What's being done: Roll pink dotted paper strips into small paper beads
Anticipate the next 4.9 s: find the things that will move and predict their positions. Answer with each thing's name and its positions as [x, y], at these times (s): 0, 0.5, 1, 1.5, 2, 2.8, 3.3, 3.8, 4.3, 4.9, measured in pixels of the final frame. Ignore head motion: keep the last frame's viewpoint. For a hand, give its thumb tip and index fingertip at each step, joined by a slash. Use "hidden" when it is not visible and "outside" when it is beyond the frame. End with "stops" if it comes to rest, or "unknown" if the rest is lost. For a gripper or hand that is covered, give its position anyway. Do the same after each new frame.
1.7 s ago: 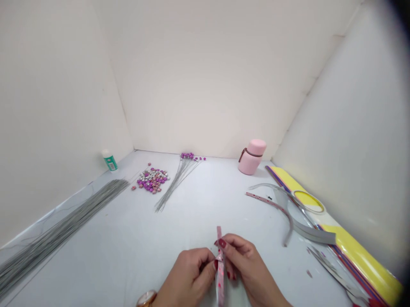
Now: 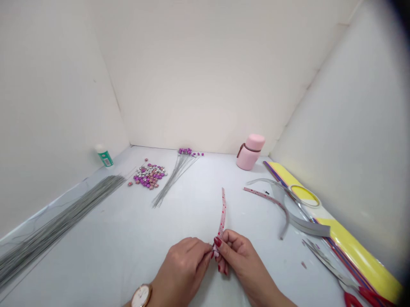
pink dotted paper strip: [222, 223] [223, 222] [222, 226] [216, 222] [212, 221] [216, 220] [214, 220] [216, 224] [211, 213] [216, 218]
left hand: [209, 253]/[215, 258] [212, 254]/[215, 264] [216, 255]/[217, 264] [207, 252]/[215, 257] [213, 248]/[214, 257] [214, 247]/[215, 261] [212, 244]/[211, 258] [214, 250]/[214, 260] [210, 244]/[211, 257] [210, 244]/[210, 256]
right hand: [218, 235]/[219, 251] [215, 238]/[219, 253] [220, 232]/[221, 248] [215, 235]/[217, 251] [215, 235]/[215, 249] [214, 237]/[216, 246] [216, 241]/[216, 249] [218, 237]/[216, 248] [215, 227]/[213, 240] [214, 234]/[215, 246]

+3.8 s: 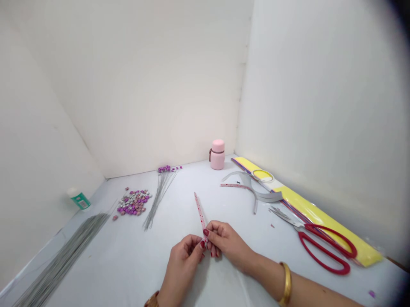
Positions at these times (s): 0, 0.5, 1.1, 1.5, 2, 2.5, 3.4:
pink dotted paper strip: [202, 219] [196, 212] [202, 215] stops

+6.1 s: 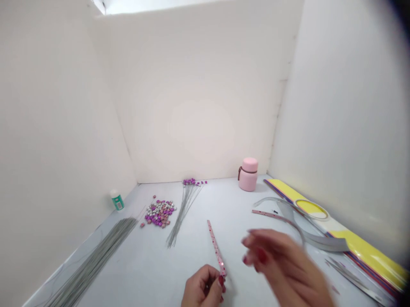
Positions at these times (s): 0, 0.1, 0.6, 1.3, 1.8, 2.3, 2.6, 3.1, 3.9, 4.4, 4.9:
pink dotted paper strip: [217, 247] [216, 248] [215, 242] [225, 241] [224, 244] [211, 245] [212, 247] [212, 246] [203, 255] [203, 256] [212, 244]
left hand: [225, 275]/[221, 287] [224, 274]/[222, 288] [222, 272]/[226, 288] [221, 271]/[225, 288] [223, 279]/[225, 295] [223, 273]/[224, 289] [223, 276]/[225, 291] [224, 276]/[228, 292] [224, 280]/[228, 279] [227, 283]/[229, 280] [222, 279]/[218, 269]
right hand: [243, 251]/[241, 251] [234, 246]/[233, 258] [224, 260]/[229, 275] [224, 262]/[229, 271] [225, 264]/[228, 272] [223, 265]/[227, 279] [224, 258]/[226, 275] [224, 263]/[228, 278] [225, 263]/[228, 279] [225, 263]/[228, 278] [225, 270]/[225, 271]

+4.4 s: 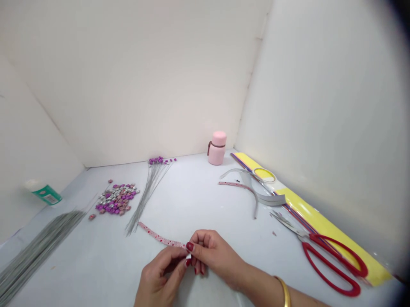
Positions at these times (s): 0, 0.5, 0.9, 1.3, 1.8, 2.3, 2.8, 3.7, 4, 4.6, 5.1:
pink dotted paper strip: [163, 240] [176, 225] [175, 223] [174, 222] [177, 223] [176, 222] [177, 222] hidden hidden [176, 219] [171, 227]
left hand: [189, 261]/[191, 257] [185, 256]/[182, 246] stops
right hand: [187, 242]/[191, 253] [188, 247]/[188, 248] [188, 248]/[186, 250] [256, 272]/[245, 260] unknown

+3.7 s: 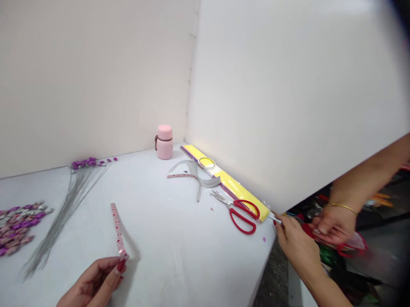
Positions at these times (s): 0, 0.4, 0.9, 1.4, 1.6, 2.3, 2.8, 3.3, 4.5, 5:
pink dotted paper strip: hidden hidden [108, 231] [100, 243] [98, 249] [116, 229] [107, 232] [102, 240] [100, 239] [104, 236]
right hand: [277, 223]/[275, 218] [188, 267]/[189, 273] [115, 251]/[124, 257] [116, 244]/[126, 260] [117, 245]/[126, 262] [117, 247]/[125, 253] [120, 243]/[128, 255] [117, 247]/[124, 262] [115, 252]/[119, 262] [124, 253]/[123, 267]

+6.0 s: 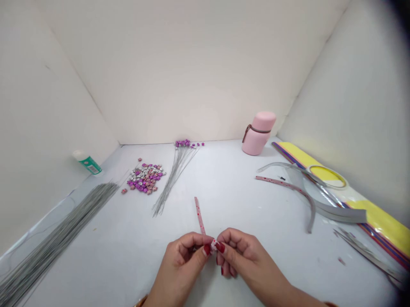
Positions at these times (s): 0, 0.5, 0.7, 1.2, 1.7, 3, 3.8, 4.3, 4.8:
pink dotted paper strip: [201, 223] [200, 226] [200, 225] [218, 262] [221, 271] outside outside outside outside
left hand: [213, 245]/[217, 247] [218, 251]/[215, 248] [216, 254]/[208, 245] [223, 260]/[219, 261] [221, 255]/[221, 262] [224, 264]/[228, 265] [219, 253]/[218, 256] [221, 257]/[220, 261] [221, 258]/[220, 260]
right hand: [217, 240]/[217, 255] [218, 245]/[214, 253] [242, 262]/[231, 256] [222, 270]/[216, 260] [220, 270]/[227, 278] [225, 262]/[223, 277] unknown

